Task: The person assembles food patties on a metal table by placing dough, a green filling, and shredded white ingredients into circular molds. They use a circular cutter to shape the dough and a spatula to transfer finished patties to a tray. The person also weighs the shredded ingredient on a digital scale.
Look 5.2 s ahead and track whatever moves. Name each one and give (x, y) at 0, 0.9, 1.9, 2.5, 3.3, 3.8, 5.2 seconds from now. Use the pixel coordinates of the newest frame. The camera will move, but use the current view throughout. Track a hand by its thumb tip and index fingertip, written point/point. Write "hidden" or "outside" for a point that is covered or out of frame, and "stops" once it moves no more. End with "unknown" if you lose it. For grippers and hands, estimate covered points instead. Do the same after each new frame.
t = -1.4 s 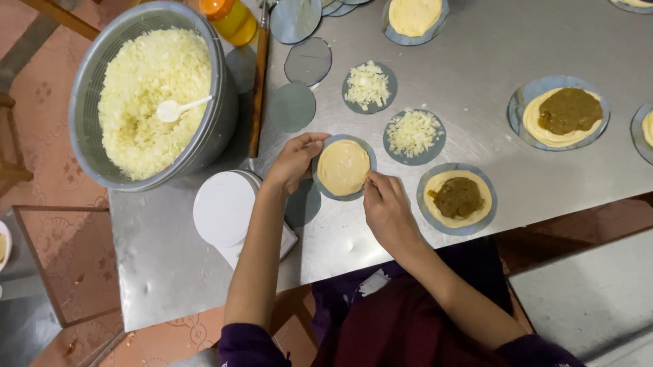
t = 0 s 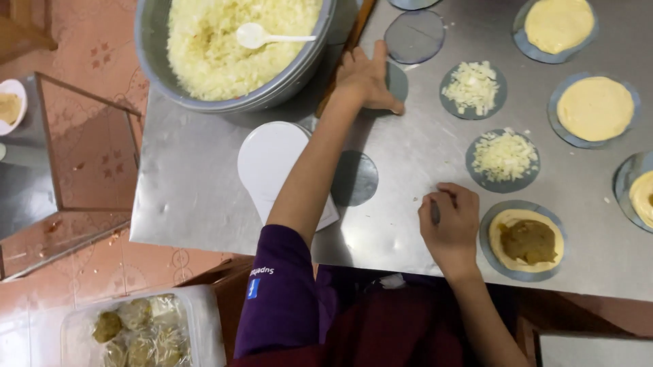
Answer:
gray-green leaf disc: (388, 87) (266, 155) stops
gray-green leaf disc: (353, 178) (351, 167) (306, 159) stops
white plastic spoon: (267, 37) (267, 37) outside outside (257, 2) (255, 79) (277, 141)
left hand: (403, 115)/(381, 45) (221, 155)/(210, 143) (204, 176)/(204, 168) (203, 176)/(203, 169) (203, 177)/(203, 171) (204, 178)/(204, 171) (274, 169)/(237, 150)
right hand: (427, 204)/(427, 201) (348, 192)/(351, 168) outside (264, 19)/(260, 22) outside/(268, 8) (255, 67)/(266, 81) (291, 136)/(282, 139)

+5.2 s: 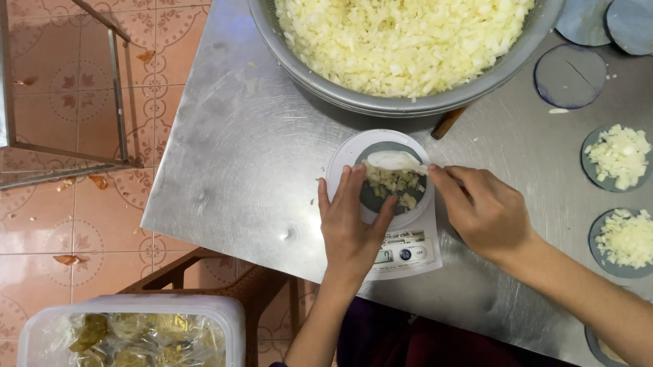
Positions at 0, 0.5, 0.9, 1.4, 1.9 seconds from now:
white plastic spoon: (406, 164) (412, 160) (423, 157) (413, 167) (515, 4)
left hand: (395, 199)/(362, 167) (414, 209)/(361, 153) (385, 195)/(359, 161) (398, 187)/(365, 138) (286, 191)/(291, 175)
right hand: (448, 172)/(429, 170) (446, 184)/(437, 170) (450, 185)/(438, 173) (441, 201)/(430, 187) (582, 14)/(569, 31)

